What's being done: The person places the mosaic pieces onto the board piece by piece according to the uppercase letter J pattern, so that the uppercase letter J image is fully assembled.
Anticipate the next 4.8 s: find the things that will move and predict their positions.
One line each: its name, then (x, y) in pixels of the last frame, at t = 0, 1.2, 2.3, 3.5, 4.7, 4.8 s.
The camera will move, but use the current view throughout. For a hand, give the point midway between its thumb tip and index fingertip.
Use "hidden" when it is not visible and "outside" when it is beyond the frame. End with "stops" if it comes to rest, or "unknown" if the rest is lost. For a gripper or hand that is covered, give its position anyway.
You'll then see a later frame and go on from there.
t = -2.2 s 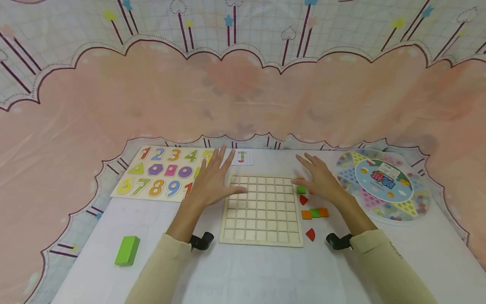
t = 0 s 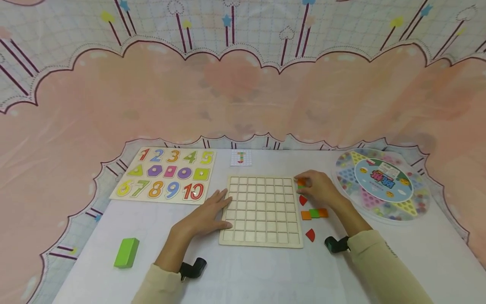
orange square mosaic tile: (301, 182) (299, 181) (255, 187) (251, 188) stops
right hand: (290, 185) (291, 181) (249, 187) (245, 188) (258, 178) (264, 174)

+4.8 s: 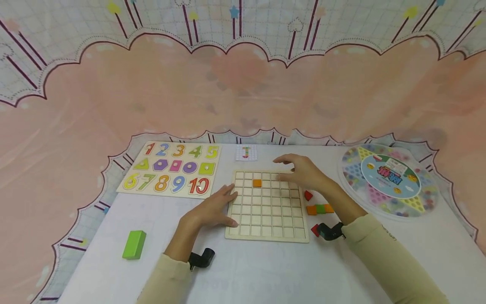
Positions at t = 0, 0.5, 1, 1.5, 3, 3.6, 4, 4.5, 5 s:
green square mosaic tile: (310, 184) (310, 184) (310, 184) (310, 183) (309, 182) (293, 177) (279, 178) (268, 180) (266, 183)
right hand: (270, 170) (296, 169) (303, 180) (302, 184) (302, 183) (287, 178) (274, 180) (262, 181) (259, 184)

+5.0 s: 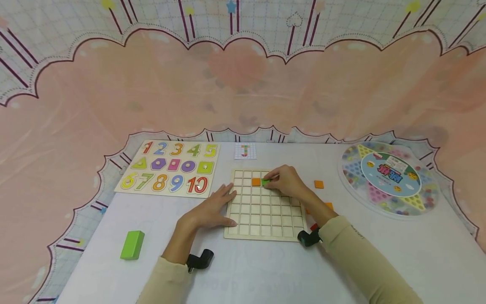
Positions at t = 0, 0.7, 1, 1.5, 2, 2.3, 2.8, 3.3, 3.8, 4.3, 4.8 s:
orange square mosaic tile: (319, 184) (319, 184) (319, 184) (319, 184) (319, 184) (319, 184) (319, 184) (319, 183) (320, 183) (318, 183) (308, 175)
right hand: (258, 183) (259, 184) (259, 184) (259, 185) (259, 185) (258, 185) (275, 174) (304, 173) (310, 183) (310, 183) (300, 176)

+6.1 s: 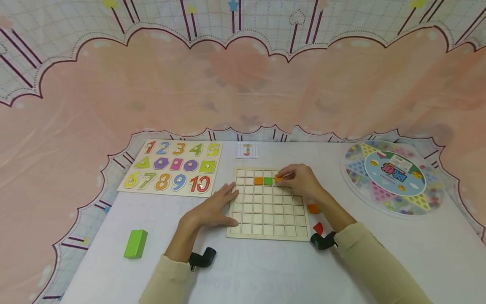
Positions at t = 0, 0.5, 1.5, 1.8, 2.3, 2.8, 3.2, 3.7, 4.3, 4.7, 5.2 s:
right hand: (271, 180) (270, 182) (270, 183) (270, 183) (270, 183) (278, 177) (292, 172) (309, 184) (319, 203) (321, 206) (323, 207)

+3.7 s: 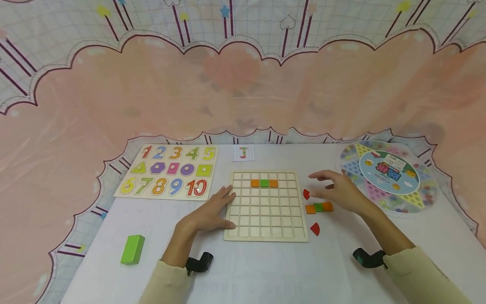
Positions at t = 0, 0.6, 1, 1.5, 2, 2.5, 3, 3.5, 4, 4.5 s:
orange square mosaic tile: (328, 206) (328, 206) (328, 206) (328, 206) (328, 205) (315, 197) (291, 197) (272, 192) (264, 191) (264, 191)
right hand: (305, 184) (315, 204) (317, 207) (320, 207) (319, 206) (309, 199) (284, 199) (265, 194) (258, 193) (259, 195)

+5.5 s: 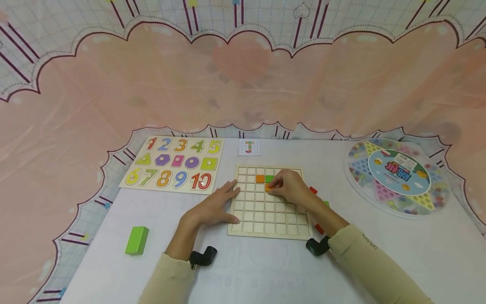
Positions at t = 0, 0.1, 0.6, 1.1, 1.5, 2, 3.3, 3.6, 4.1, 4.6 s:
right hand: (263, 191) (263, 191) (264, 191) (276, 184) (298, 177) (309, 185) (316, 207) (316, 207) (318, 203) (314, 197)

